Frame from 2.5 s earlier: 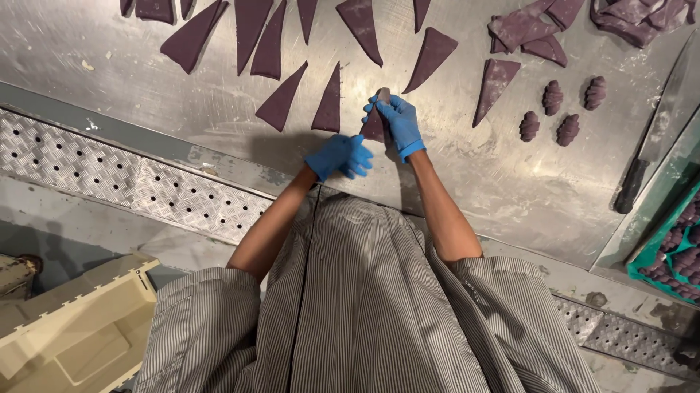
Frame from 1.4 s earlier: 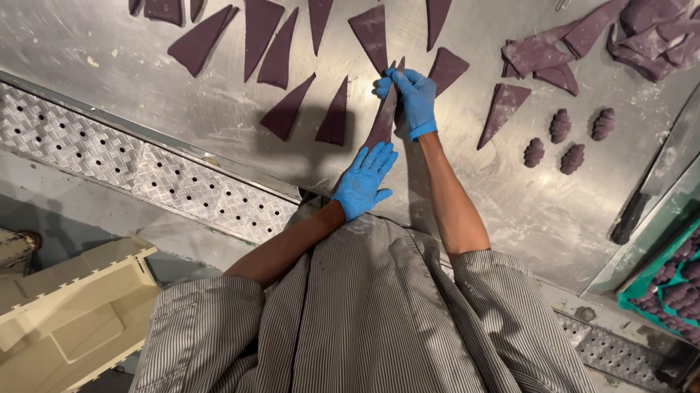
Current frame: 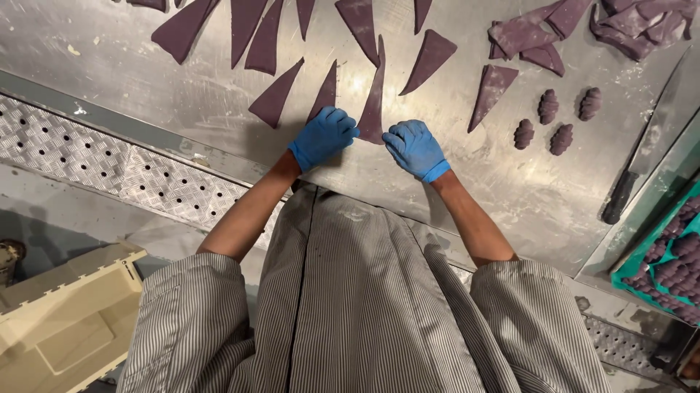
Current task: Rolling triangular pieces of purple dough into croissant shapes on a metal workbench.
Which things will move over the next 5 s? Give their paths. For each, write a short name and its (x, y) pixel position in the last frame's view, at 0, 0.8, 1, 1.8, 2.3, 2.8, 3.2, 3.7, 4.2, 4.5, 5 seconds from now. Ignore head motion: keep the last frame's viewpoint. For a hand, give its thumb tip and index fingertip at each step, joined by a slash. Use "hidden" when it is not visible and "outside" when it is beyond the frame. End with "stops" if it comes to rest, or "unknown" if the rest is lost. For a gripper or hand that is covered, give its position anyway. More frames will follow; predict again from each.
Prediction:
purple dough piece: (373, 109) (372, 105) (372, 104) (375, 106) (375, 103) (375, 102) (374, 102) (374, 99) (373, 96) (376, 76) (378, 95)
left hand: (349, 133)/(347, 134) (361, 130)/(358, 120) (365, 128)/(365, 108) (362, 142)/(360, 127) (368, 132)/(358, 124) (367, 131)/(362, 125) (370, 127)/(369, 117) (373, 122)/(371, 108) (374, 115)/(372, 96) (377, 103)/(390, 80) (372, 93)/(384, 86)
right hand: (387, 146)/(386, 136) (377, 133)/(382, 127) (377, 129)/(381, 120) (375, 145)/(384, 133) (376, 130)/(387, 127) (377, 133)/(379, 124) (374, 128)/(378, 117) (373, 124)/(376, 111) (373, 115)/(378, 100) (377, 108)/(383, 91) (387, 99)/(393, 59)

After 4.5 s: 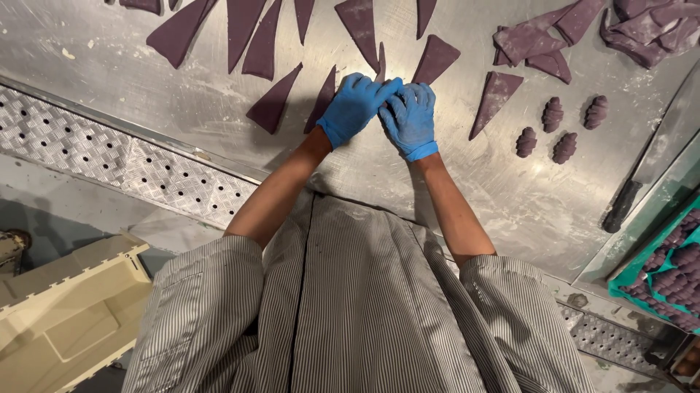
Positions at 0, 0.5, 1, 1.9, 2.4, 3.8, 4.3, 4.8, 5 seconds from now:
purple dough piece: (381, 76) (382, 96) (403, 111) (409, 115) (437, 126) (518, 122) stops
purple dough piece: (526, 39) (526, 39) (526, 39) (526, 39) (526, 39) (537, 3) (521, 3) (478, 112) (435, 126)
left hand: (381, 103)/(395, 80) (377, 94)/(389, 87) (393, 114)/(403, 101) (402, 120)/(412, 103) (424, 129)/(438, 111) (415, 128)/(411, 101) (398, 127)/(398, 109) (471, 105)/(471, 62) (428, 121)/(435, 123)
right hand: (381, 108)/(388, 91) (391, 100)/(397, 59) (411, 117)/(413, 74) (426, 120)/(430, 77) (450, 132)/(457, 93) (495, 42)/(517, 8) outside (466, 84)/(466, 79) (473, 102)/(467, 113)

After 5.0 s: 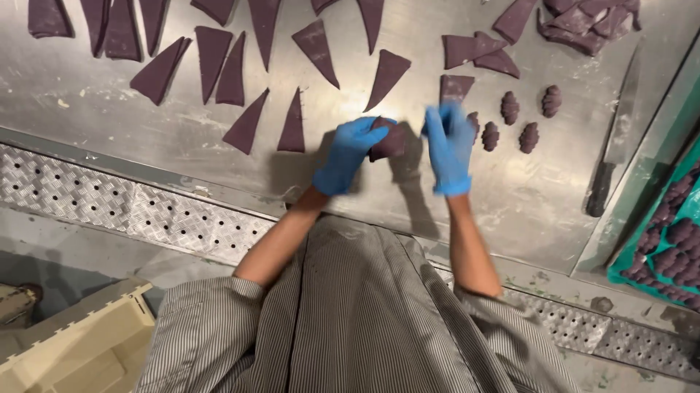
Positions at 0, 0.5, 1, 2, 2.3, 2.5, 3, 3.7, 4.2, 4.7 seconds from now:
purple dough piece: (386, 139) (357, 156) (351, 145) (353, 116) (355, 123) (355, 132) (352, 139) (349, 145) (351, 142) (351, 140)
left hand: (385, 135)/(393, 136) (345, 165)/(352, 160) (329, 187)/(330, 173) (358, 197)/(360, 159) (362, 194)/(365, 159) (345, 182)/(354, 151) (333, 162)/(328, 162) (333, 171)/(334, 163) (343, 176)/(334, 167) (346, 163)/(339, 156)
right hand: (422, 113)/(421, 124) (363, 136)/(350, 134) (357, 122)/(347, 118) (366, 57)/(356, 59) (377, 41)/(367, 42) (380, 99)/(383, 85) (360, 177)/(362, 168) (361, 175)/(363, 170) (349, 179)/(357, 170) (347, 177)/(353, 166)

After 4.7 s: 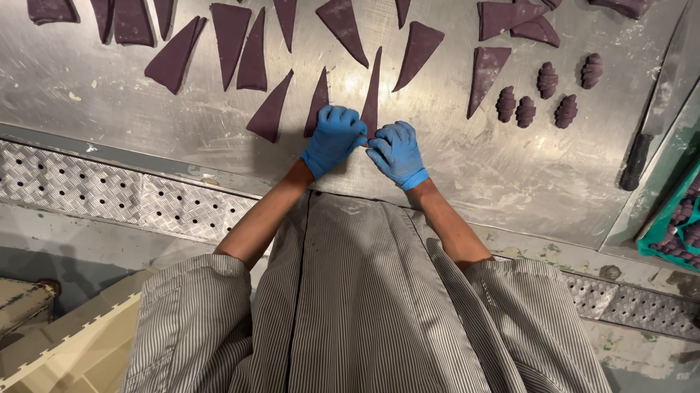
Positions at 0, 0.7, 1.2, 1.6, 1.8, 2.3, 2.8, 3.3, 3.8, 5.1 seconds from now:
purple dough piece: (370, 111) (370, 108) (371, 95) (376, 88) (379, 88) (395, 101) (409, 113) (412, 118) (436, 117) (565, 43)
purple dough piece: (419, 49) (419, 49) (419, 49) (419, 49) (419, 49) (419, 49) (419, 49) (419, 49) (419, 49) (400, 41)
left hand: (363, 137)/(356, 130) (369, 133)/(365, 121) (373, 115)/(371, 92) (378, 101)/(383, 73) (372, 87)/(379, 81) (391, 108)/(402, 95) (398, 116)/(409, 102) (401, 121)/(412, 103) (423, 130)/(437, 109) (402, 37)/(399, 34)
right hand: (365, 152)/(372, 140) (368, 137)/(372, 123) (369, 119)/(374, 100) (388, 94)/(399, 73) (387, 92)/(393, 59) (403, 109)/(407, 70) (414, 118)/(420, 80) (420, 122)/(426, 84) (447, 123)/(451, 89) (500, 96)/(511, 89)

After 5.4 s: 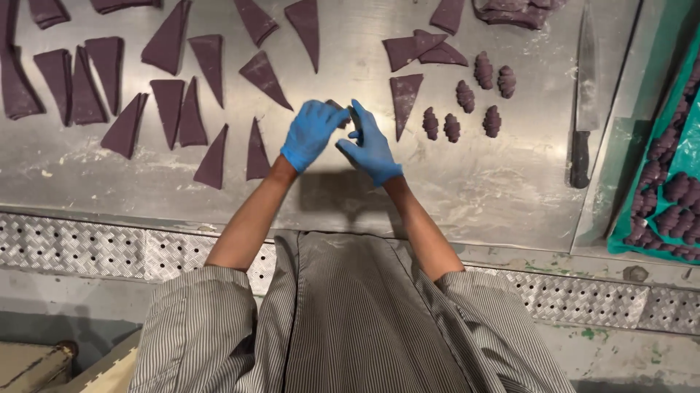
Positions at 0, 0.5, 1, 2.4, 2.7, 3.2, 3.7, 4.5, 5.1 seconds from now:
purple dough piece: (337, 112) (318, 155) (317, 167) (320, 161) (334, 155) (319, 152) (319, 135) (314, 133) (320, 140)
left hand: (338, 122)/(346, 112) (322, 162)/(321, 166) (320, 179)/(318, 174) (303, 166)/(309, 165) (320, 166)/(331, 167) (339, 203)/(328, 171) (346, 200)/(336, 163) (332, 188)/(326, 152) (311, 167)/(306, 168)
right hand: (343, 138)/(352, 107) (332, 159)/(328, 138) (335, 176)/(334, 157) (356, 135)/(331, 156) (343, 130)/(325, 132) (317, 137)/(309, 139) (317, 99)/(308, 104) (327, 93)/(324, 77) (340, 172)/(339, 163)

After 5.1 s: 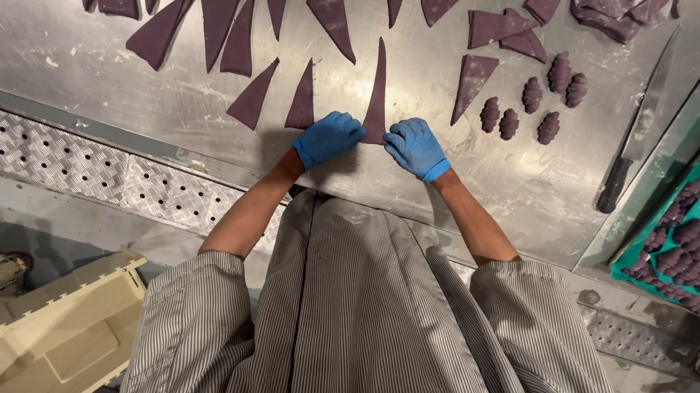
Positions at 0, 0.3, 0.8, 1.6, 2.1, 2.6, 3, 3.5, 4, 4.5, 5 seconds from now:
purple dough piece: (376, 107) (374, 106) (373, 107) (378, 104) (375, 105) (376, 96) (375, 101) (377, 80) (388, 96) (397, 111) (410, 119)
left hand: (353, 134)/(349, 133) (362, 130)/(352, 132) (355, 139)/(359, 125) (374, 133)/(361, 123) (365, 135)/(363, 127) (376, 123)/(372, 108) (376, 117)/(374, 95) (379, 88)/(378, 74) (385, 109)/(393, 96) (392, 117)/(405, 103) (399, 124)/(412, 111)
right hand: (386, 147)/(387, 136) (382, 142)/(384, 134) (389, 142)/(389, 133) (379, 136)/(386, 127) (380, 134)/(382, 121) (374, 125)/(378, 112) (375, 115)/(380, 99) (391, 93)/(408, 56) (395, 104)/(399, 64) (407, 118)/(411, 79) (423, 123)/(427, 87)

